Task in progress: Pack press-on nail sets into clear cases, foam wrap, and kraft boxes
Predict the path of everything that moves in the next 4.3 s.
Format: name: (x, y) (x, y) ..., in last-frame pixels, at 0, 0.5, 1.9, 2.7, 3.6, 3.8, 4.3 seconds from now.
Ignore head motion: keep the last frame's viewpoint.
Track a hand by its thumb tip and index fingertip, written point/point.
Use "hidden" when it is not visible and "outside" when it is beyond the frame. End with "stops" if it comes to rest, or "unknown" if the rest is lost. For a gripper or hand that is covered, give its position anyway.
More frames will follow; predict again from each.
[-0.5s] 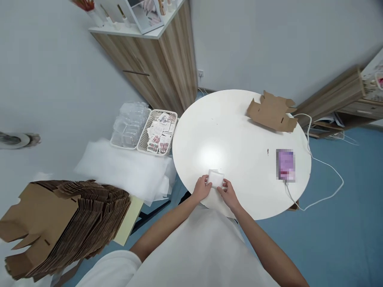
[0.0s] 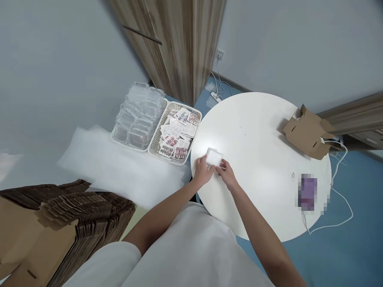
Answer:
white foam-wrapped nail case: (214, 158) (210, 146) stops
kraft cardboard mailer box: (27, 243) (27, 243) outside outside outside (4, 273) hidden
left hand: (213, 167)/(207, 156) (209, 163)/(203, 152) (70, 263)/(63, 253) (43, 269)/(60, 258) outside/(62, 274) outside/(74, 274) (31, 282)/outside
right hand: (217, 167)/(221, 160) (215, 160)/(221, 152) (100, 237)/(86, 233) (64, 239)/(64, 236) (21, 249)/(60, 202) (28, 236)/(63, 206) unknown

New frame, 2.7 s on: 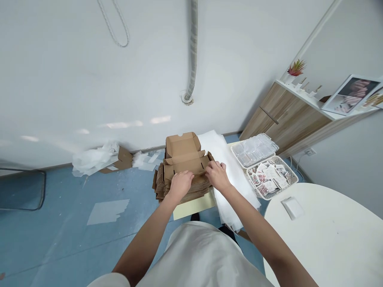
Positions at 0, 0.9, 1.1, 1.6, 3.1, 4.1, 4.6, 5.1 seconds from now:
kraft cardboard mailer box: (186, 158) (197, 162) (202, 164) hidden outside outside outside outside
left hand: (193, 176)/(192, 179) (196, 191)/(202, 187) (197, 196)/(205, 192) (199, 177)/(190, 160) outside outside (282, 274)/(298, 256) outside/(308, 278)
right hand: (208, 172)/(205, 171) (232, 163)/(231, 157) (228, 160)/(224, 159) unknown

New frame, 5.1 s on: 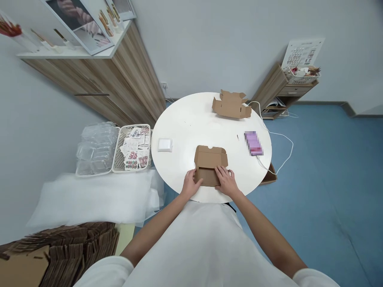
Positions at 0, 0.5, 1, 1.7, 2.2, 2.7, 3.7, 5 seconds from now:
white foam-wrapped nail case: (165, 145) (165, 145) (165, 145) (165, 145) (165, 145) (165, 145) (165, 145) (172, 159)
kraft cardboard mailer box: (210, 167) (209, 167) (209, 167) (210, 168) (209, 167) (209, 167) (216, 159) (215, 159)
left hand: (200, 179)/(196, 170) (194, 175)/(195, 174) (195, 176)/(194, 171) (202, 191)/(200, 166) (205, 192)/(200, 167) (206, 192)/(200, 167) (206, 178)/(200, 169) (167, 161)/(165, 158)

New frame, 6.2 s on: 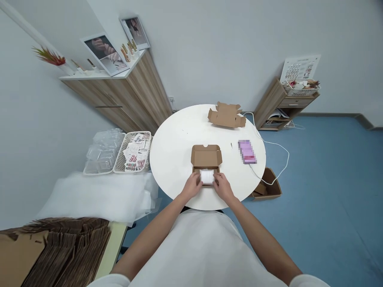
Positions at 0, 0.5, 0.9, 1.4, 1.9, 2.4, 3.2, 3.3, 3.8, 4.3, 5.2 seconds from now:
kraft cardboard mailer box: (206, 165) (207, 164) (205, 170) (207, 177) (206, 178) (207, 173) (205, 168) (205, 166) (206, 165) (206, 167) (207, 171)
left hand: (201, 182)/(201, 176) (193, 160)/(195, 162) (192, 175)/(193, 166) (189, 182)/(194, 175) (197, 181)/(192, 178) (200, 183)/(197, 175) (195, 169)/(194, 170) (195, 167)/(194, 164) (195, 166)/(196, 160) (196, 168)/(197, 162) (194, 171)/(195, 167)
right hand: (215, 182)/(213, 176) (219, 160)/(217, 158) (220, 174)/(218, 164) (227, 184)/(218, 173) (218, 183)/(220, 180) (221, 175)/(218, 179) (215, 161)/(218, 169) (215, 160)/(218, 168) (215, 159)/(217, 165) (218, 163)/(220, 167) (221, 171)/(220, 165)

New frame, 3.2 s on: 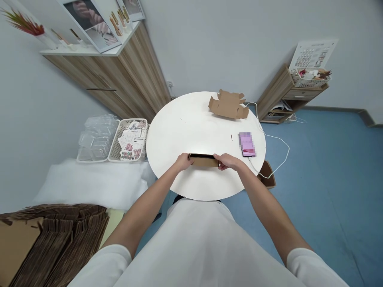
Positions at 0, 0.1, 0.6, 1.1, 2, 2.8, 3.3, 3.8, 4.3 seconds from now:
kraft cardboard mailer box: (203, 160) (204, 158) (204, 158) (204, 159) (205, 163) (204, 168) (206, 168) (277, 180) (316, 185)
left hand: (193, 161)/(192, 162) (193, 159)/(193, 155) (193, 158)/(194, 152) (194, 160)/(195, 153) (192, 163)/(193, 159) (194, 174)/(189, 170) (198, 173)/(196, 163) (264, 187)/(257, 173) (305, 193)/(294, 175)
right hand: (214, 154)/(217, 162) (214, 153)/(217, 161) (214, 152)/(215, 158) (217, 156)/(218, 160) (219, 164)/(219, 158) (219, 174)/(223, 171) (218, 177)/(221, 168) (284, 194)/(288, 189) (316, 201)/(325, 198)

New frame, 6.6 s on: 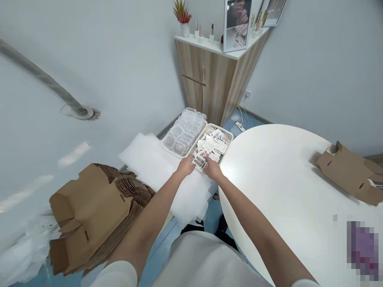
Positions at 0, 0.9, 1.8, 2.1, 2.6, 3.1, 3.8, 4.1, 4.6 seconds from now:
card of press-on nails: (199, 162) (202, 158) (290, 242) (299, 251) (295, 246) (298, 254) (296, 247) (301, 247) (268, 218)
left hand: (196, 165)/(194, 157) (196, 157)/(197, 157) (280, 238)/(275, 230) (296, 239)/(289, 228) (292, 236)/(286, 232) (295, 241)/(291, 234) (293, 243)/(287, 242) (297, 252)/(292, 230) (262, 224)/(267, 206)
right hand: (205, 169)/(204, 158) (207, 155)/(205, 156) (308, 247)/(297, 234) (316, 255)/(304, 240) (314, 259)/(305, 240) (314, 261)/(304, 244) (313, 262)/(310, 241) (301, 264)/(309, 240) (272, 231)/(277, 210)

